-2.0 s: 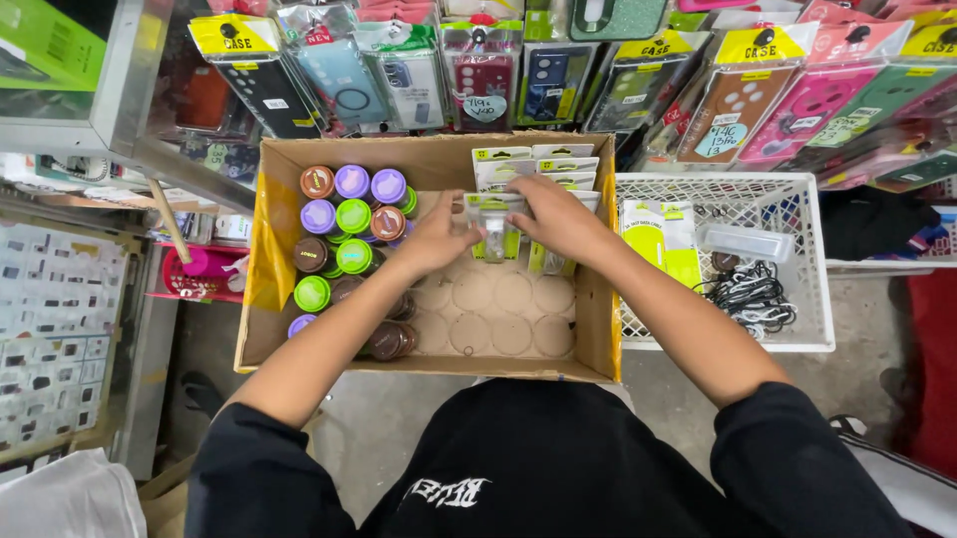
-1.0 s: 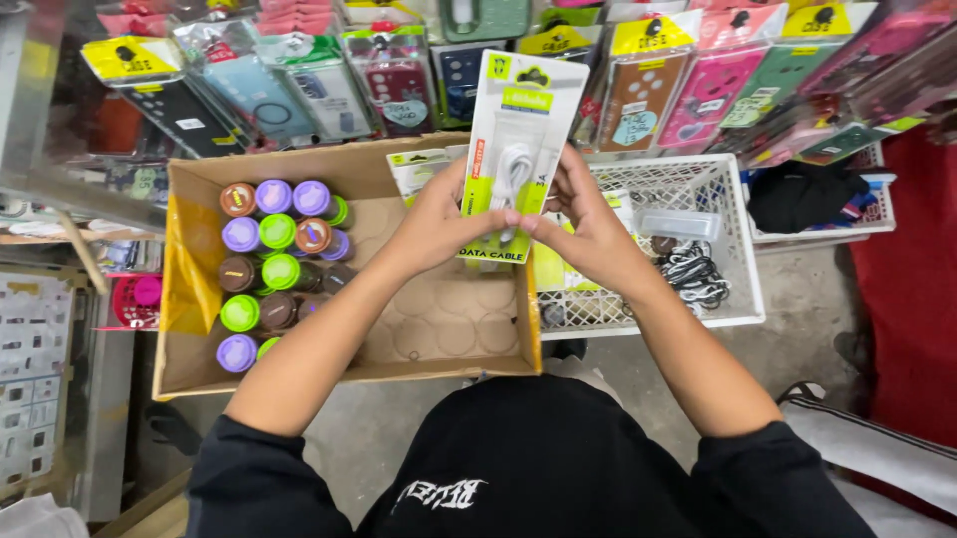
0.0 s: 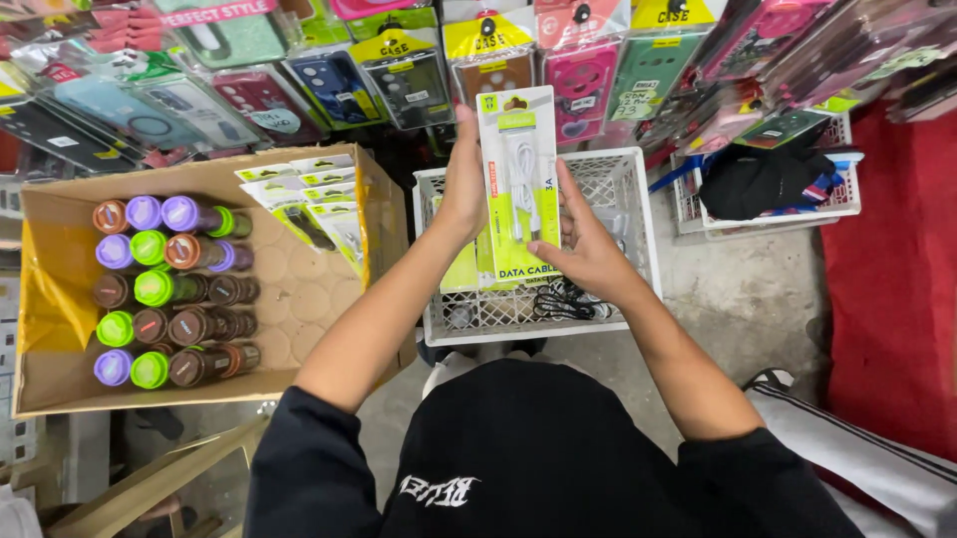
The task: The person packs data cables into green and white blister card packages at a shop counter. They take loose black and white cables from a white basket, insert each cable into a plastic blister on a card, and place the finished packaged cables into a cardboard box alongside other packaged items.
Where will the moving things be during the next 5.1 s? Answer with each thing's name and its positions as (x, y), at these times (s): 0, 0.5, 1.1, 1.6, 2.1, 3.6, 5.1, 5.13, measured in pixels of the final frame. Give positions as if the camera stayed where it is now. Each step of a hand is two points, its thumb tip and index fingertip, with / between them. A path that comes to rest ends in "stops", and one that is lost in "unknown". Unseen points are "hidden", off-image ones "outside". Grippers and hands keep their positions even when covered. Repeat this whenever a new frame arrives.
green and white DATA CABLE card: (520, 187) (568, 222) (569, 266) (559, 283) (538, 313) (541, 249) (535, 233) (535, 233)
coiled white cable: (523, 182) (567, 183) (554, 200) (543, 216) (490, 198) (502, 252) (512, 240) (513, 240)
clear plastic blister: (523, 179) (565, 174) (549, 193) (542, 211) (489, 195) (502, 255) (512, 245) (513, 245)
left hand: (463, 111)/(517, 108) (564, 173)/(558, 152) (555, 204)/(548, 198) (546, 220)/(542, 203) (495, 207)/(490, 193) (507, 258)/(503, 249) (516, 246)/(513, 237) (516, 247)/(513, 238)
right hand: (532, 248)/(563, 162) (573, 242)/(591, 190) (568, 257)/(566, 242) (564, 272)/(559, 262) (547, 316)/(536, 295) (555, 264)/(553, 251) (542, 266)/(558, 232) (543, 268)/(558, 232)

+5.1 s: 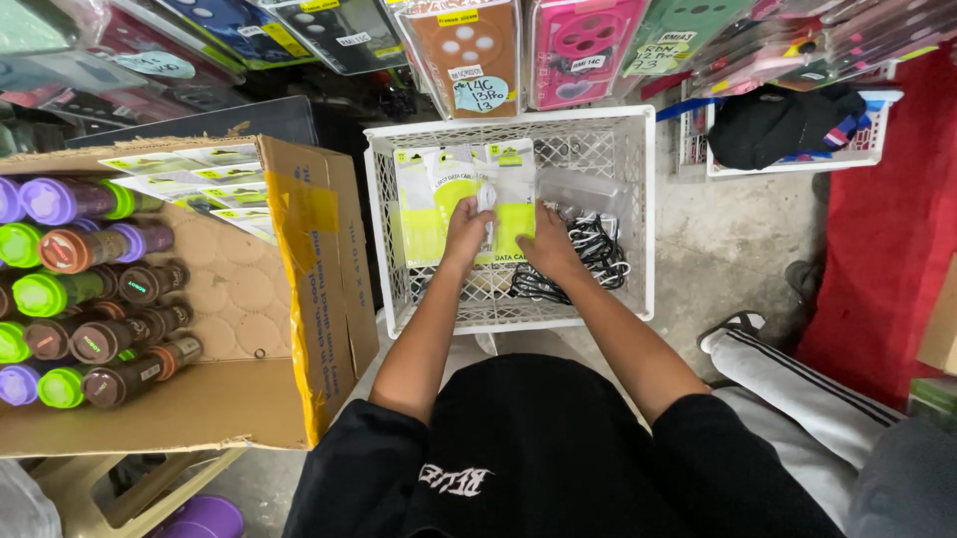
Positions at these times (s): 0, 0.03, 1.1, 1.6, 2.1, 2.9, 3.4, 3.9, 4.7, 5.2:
coiled white cable: (486, 205) (487, 205) (490, 211) (488, 215) (508, 232) (517, 255) (522, 254) (536, 230) (528, 179) (532, 173)
clear plastic blister: (486, 211) (487, 211) (490, 217) (488, 221) (508, 231) (591, 271) (592, 230) (597, 216) (588, 190) (595, 192)
left hand: (490, 213)/(488, 201) (491, 214)/(488, 202) (497, 223)/(493, 208) (495, 224)/(490, 210) (509, 227)/(506, 203) (515, 262)/(514, 238) (533, 271)/(529, 244) (559, 240)/(549, 225) (545, 186)/(537, 172) (553, 182)/(540, 169)
right hand: (520, 239)/(539, 198) (520, 242)/(539, 199) (539, 269)/(545, 258) (532, 257)/(536, 234) (508, 276)/(521, 225) (618, 299)/(613, 263) (597, 260)/(618, 217) (605, 231)/(644, 198) (629, 212)/(653, 185) (605, 227)/(673, 172)

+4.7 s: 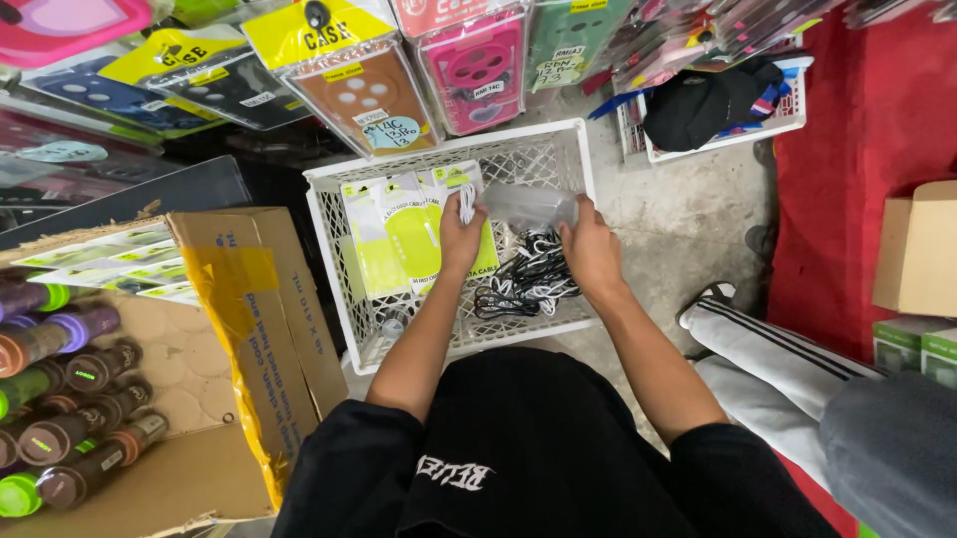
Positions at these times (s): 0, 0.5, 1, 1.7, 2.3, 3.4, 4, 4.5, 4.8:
coiled white cable: (467, 203) (468, 198) (466, 192) (451, 201) (438, 245) (423, 323) (415, 345) (473, 346) (487, 294)
left hand: (485, 208)/(475, 195) (490, 203)/(476, 192) (484, 197)/(471, 182) (472, 208)/(458, 193) (452, 254)/(442, 235) (422, 343)/(417, 313) (405, 369)/(396, 348) (458, 368)/(464, 339) (488, 313)/(485, 290)
right hand: (564, 225)/(582, 195) (543, 242)/(596, 181) (551, 216)/(596, 173) (545, 203)/(580, 169) (567, 220)/(572, 207) (435, 332)/(432, 318) (440, 343)/(437, 347) (490, 301)/(494, 297) (534, 282)/(537, 282)

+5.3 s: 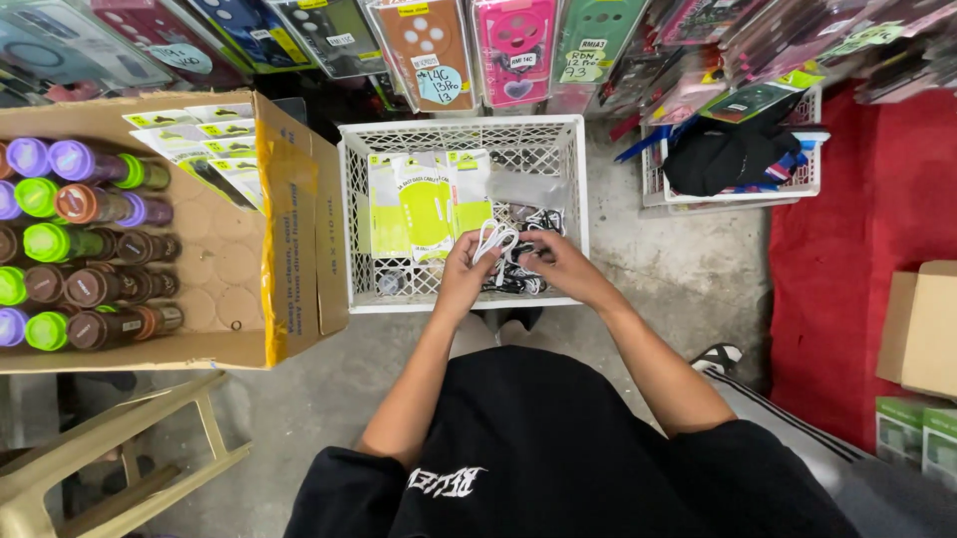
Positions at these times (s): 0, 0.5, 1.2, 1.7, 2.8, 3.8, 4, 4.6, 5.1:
coiled white cable: (495, 242) (496, 251) (527, 276) (518, 271) hidden hidden hidden hidden hidden
green and white cable card: (244, 182) (244, 182) (244, 182) (244, 182) (222, 204) (220, 170) (214, 165) (297, 166) (410, 216)
coiled white cable: hidden hidden hidden hidden (224, 217) (214, 187) (206, 178) (294, 166) (419, 187)
clear plastic blister: hidden hidden hidden hidden (229, 213) (223, 180) (218, 171) (303, 159) (426, 163)
left hand: (498, 251)/(495, 236) (491, 252)/(487, 233) (523, 290)/(533, 264) (510, 287)/(505, 258) (93, 196)/(65, 140) (142, 264)/(148, 189) (115, 265)/(128, 195) (204, 243)/(213, 190) (378, 257)/(374, 227)
right hand: (524, 259)/(523, 238) (508, 261)/(515, 249) (535, 273)/(540, 256) (524, 280)/(525, 255) (164, 199)/(136, 159) (124, 139)/(142, 129) (110, 118)/(119, 105) (225, 152)/(230, 72) (394, 184)/(448, 84)

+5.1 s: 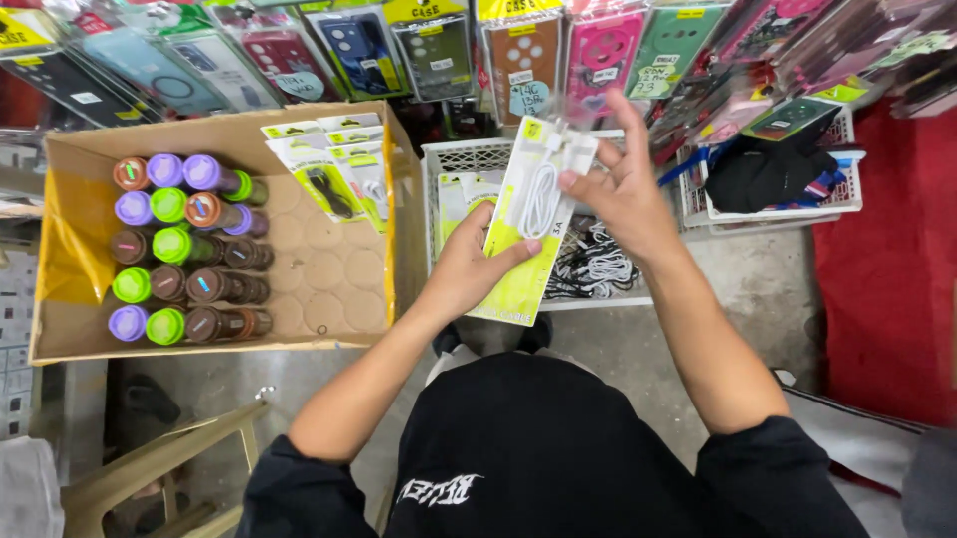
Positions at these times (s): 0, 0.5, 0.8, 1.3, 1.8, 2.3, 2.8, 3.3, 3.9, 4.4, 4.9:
green and white cable card: (531, 221) (567, 239) (584, 263) (528, 261) (474, 235) (489, 236) (495, 243) (468, 234) (458, 229) stops
coiled white cable: (541, 194) (594, 205) (616, 199) (621, 200) (551, 258) (523, 273) (522, 283) (523, 279) (513, 286) (515, 287) (548, 268)
clear plastic blister: (547, 173) (603, 194) (624, 188) (624, 193) (553, 251) (524, 263) (522, 270) (523, 267) (514, 276) (516, 277) (549, 259)
left hand: (536, 248)/(525, 224) (574, 249)/(568, 231) (583, 284)/(580, 259) (523, 278)/(518, 259) (463, 220)/(470, 232) (472, 219)/(473, 220) (481, 221)/(479, 218) (475, 226)/(443, 221) (483, 249)/(463, 220) (481, 258)/(472, 227) (542, 252)/(536, 232)
right hand: (563, 180)/(609, 95) (589, 210)/(619, 165) (616, 198)/(643, 168) (620, 197)/(634, 167) (534, 238)/(531, 241) (504, 265)/(506, 249) (501, 268)/(529, 257) (503, 257)/(507, 254) (495, 270)/(494, 258) (492, 263)/(493, 265) (547, 237)/(525, 232)

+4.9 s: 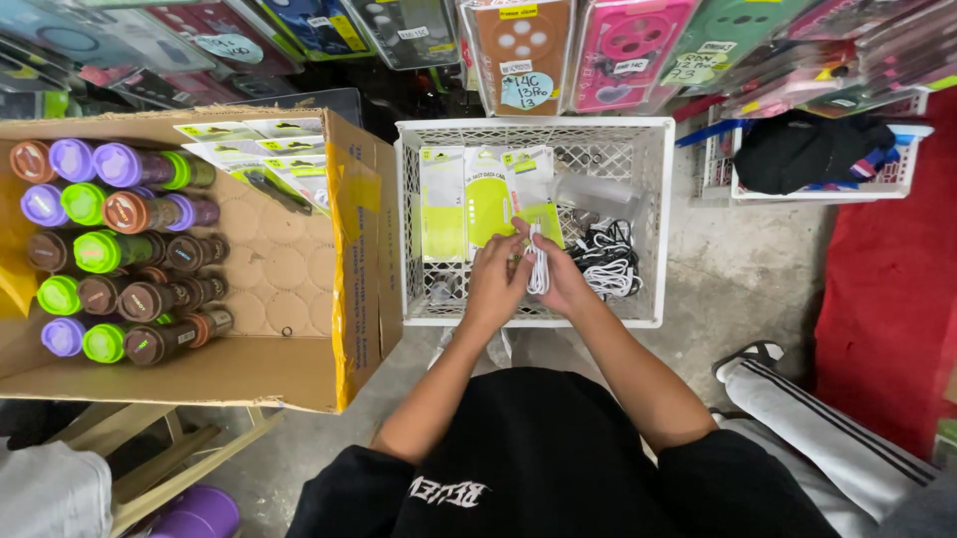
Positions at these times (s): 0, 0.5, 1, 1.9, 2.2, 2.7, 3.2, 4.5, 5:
coiled white cable: (535, 263) (564, 281) (605, 274) stops
clear plastic blister: (537, 257) (578, 262) (665, 261) (626, 230) (610, 210) (599, 185) (600, 179) (494, 232) (494, 232)
left hand: (527, 259)/(522, 233) (565, 279)/(563, 253) (592, 284)/(596, 260) (585, 263)/(587, 234) (575, 226)/(571, 210) (564, 199)/(559, 173) (567, 183)/(560, 158) (239, 291)/(214, 241) (129, 260)/(81, 199)
right hand: (536, 234)/(513, 221) (578, 250)/(563, 236) (655, 257)/(662, 242) (662, 232)/(660, 232) (651, 215)/(668, 204) (620, 224)/(639, 193) (610, 219)/(640, 194) (266, 246)/(249, 203) (202, 197)/(187, 133)

